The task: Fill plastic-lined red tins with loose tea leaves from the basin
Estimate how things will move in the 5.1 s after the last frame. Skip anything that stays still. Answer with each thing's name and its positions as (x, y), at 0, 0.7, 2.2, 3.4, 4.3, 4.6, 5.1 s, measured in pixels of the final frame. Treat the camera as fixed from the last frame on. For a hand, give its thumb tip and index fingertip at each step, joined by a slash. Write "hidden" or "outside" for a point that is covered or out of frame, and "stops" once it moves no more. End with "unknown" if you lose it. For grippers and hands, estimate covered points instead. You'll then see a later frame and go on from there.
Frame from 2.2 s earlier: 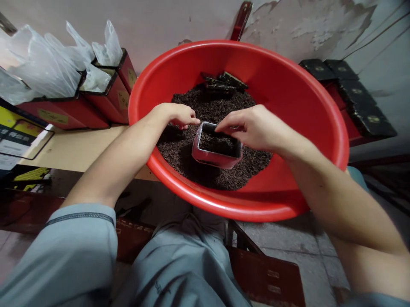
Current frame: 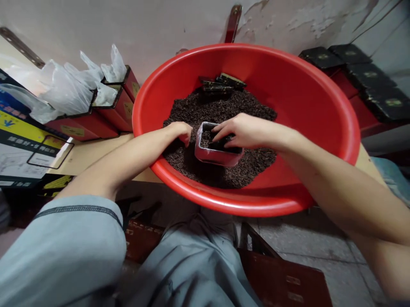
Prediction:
left hand: (185, 147)/(191, 135) (229, 143)/(237, 138) (226, 137)/(232, 132) (208, 164)/(218, 142) (183, 133)/(185, 110) (174, 168)/(183, 143) (171, 160)/(184, 148)
right hand: (226, 143)/(212, 146) (253, 97)/(243, 94) (246, 99)/(239, 96) (242, 109)/(232, 105) (235, 110)/(228, 107) (234, 113)/(228, 110) (238, 112)/(229, 108)

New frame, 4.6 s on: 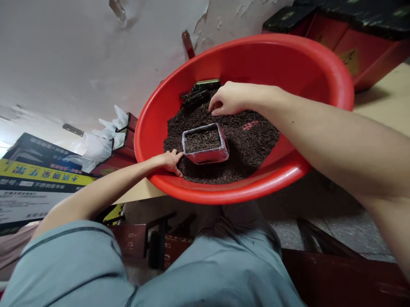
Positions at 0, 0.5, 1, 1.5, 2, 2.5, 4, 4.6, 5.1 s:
left hand: (181, 179)/(185, 154) (177, 173)/(187, 159) (169, 145)/(177, 134) (208, 146)/(218, 137) (219, 156)/(220, 123) (213, 159)/(220, 131) (215, 154)/(227, 135) (183, 102)/(191, 103) unknown
right hand: (211, 115)/(208, 113) (212, 113)/(207, 112) (212, 111)/(206, 110) (215, 109)/(209, 108) (215, 109)/(210, 108) (217, 113)/(211, 114) (223, 113)/(219, 114) (227, 163)/(205, 139) (210, 167)/(187, 142)

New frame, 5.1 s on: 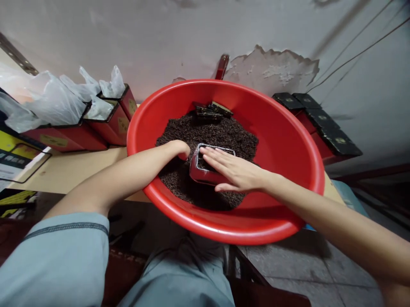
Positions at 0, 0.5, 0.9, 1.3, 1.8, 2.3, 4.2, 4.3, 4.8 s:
right hand: (212, 189)/(199, 155) (217, 183)/(210, 144) (239, 165)/(223, 139) (255, 146)/(236, 136) (218, 187)/(209, 155) (220, 186)/(212, 152) (218, 184)/(210, 149) (218, 186)/(209, 151) (260, 144)/(257, 106)

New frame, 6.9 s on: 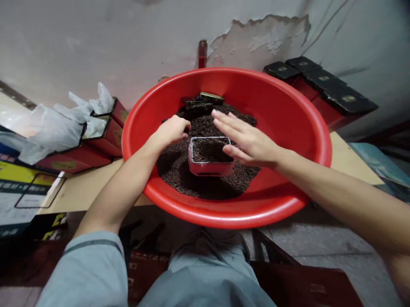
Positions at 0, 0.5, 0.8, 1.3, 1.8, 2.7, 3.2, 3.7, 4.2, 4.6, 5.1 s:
clear plastic liner bag: (210, 155) (210, 155) (210, 155) (210, 155) (210, 155) (212, 155) (212, 153) (213, 149) (213, 146) stops
left hand: (185, 137)/(189, 132) (219, 137)/(224, 129) (218, 132)/(218, 134) (220, 135)/(220, 133) (220, 137)/(221, 136) (205, 142)/(199, 152) (210, 143)/(197, 148) (211, 137)/(197, 145) (197, 143)/(193, 140) (198, 137)/(195, 131) (195, 141)/(197, 125)
right hand: (220, 153)/(207, 124) (220, 133)/(217, 128) (223, 130)/(218, 132) (222, 132)/(218, 134) (222, 136)/(221, 136) (219, 143)/(218, 144) (213, 144)/(219, 146) (223, 135)/(225, 129) (228, 134)/(226, 123) (234, 130)/(231, 127) (233, 141)/(230, 131)

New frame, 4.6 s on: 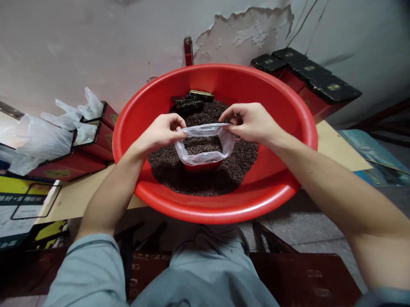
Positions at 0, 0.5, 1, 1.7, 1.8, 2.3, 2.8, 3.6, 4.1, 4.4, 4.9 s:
clear plastic liner bag: (204, 144) (203, 141) (203, 136) (206, 139) (206, 139) (205, 136) (207, 138) (201, 141) (203, 142) (201, 145) (201, 156)
left hand: (187, 137)/(184, 131) (184, 141)/(185, 125) (166, 120)/(170, 108) (203, 147)/(194, 139) (203, 143)/(192, 139) (206, 154)/(196, 141) (200, 136)/(189, 132) (187, 132)/(185, 132) (184, 155)/(191, 133) (200, 143)/(201, 140) (202, 143)/(213, 141)
right hand: (221, 127)/(219, 124) (221, 138)/(218, 128) (249, 108)/(245, 101) (223, 148)/(212, 134) (223, 158)/(219, 144) (225, 146)/(226, 146) (228, 134)/(232, 136) (214, 129)/(223, 128) (231, 154)/(219, 131) (196, 153)/(205, 148) (190, 154)/(196, 148)

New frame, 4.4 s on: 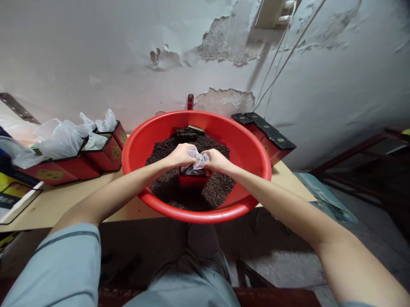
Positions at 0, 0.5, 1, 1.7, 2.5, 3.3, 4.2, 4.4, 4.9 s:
clear plastic liner bag: (196, 162) (195, 170) (193, 168) (200, 169) (201, 168) (198, 168) (199, 167) (199, 169) (194, 168)
left hand: (195, 161)/(196, 159) (197, 161)/(205, 161) (201, 148)/(210, 142) (203, 172)/(196, 144) (203, 165)/(202, 143) (192, 181)/(200, 155) (190, 173)/(200, 166) (191, 178)/(200, 166) (195, 135)/(196, 139)
right hand: (191, 168)/(199, 165) (187, 168)/(191, 165) (198, 161)/(196, 166) (201, 163)/(199, 165) (210, 159)/(197, 160) (204, 165)/(202, 166) (208, 178)/(201, 173) (210, 178)/(202, 174) (211, 170)/(197, 173)

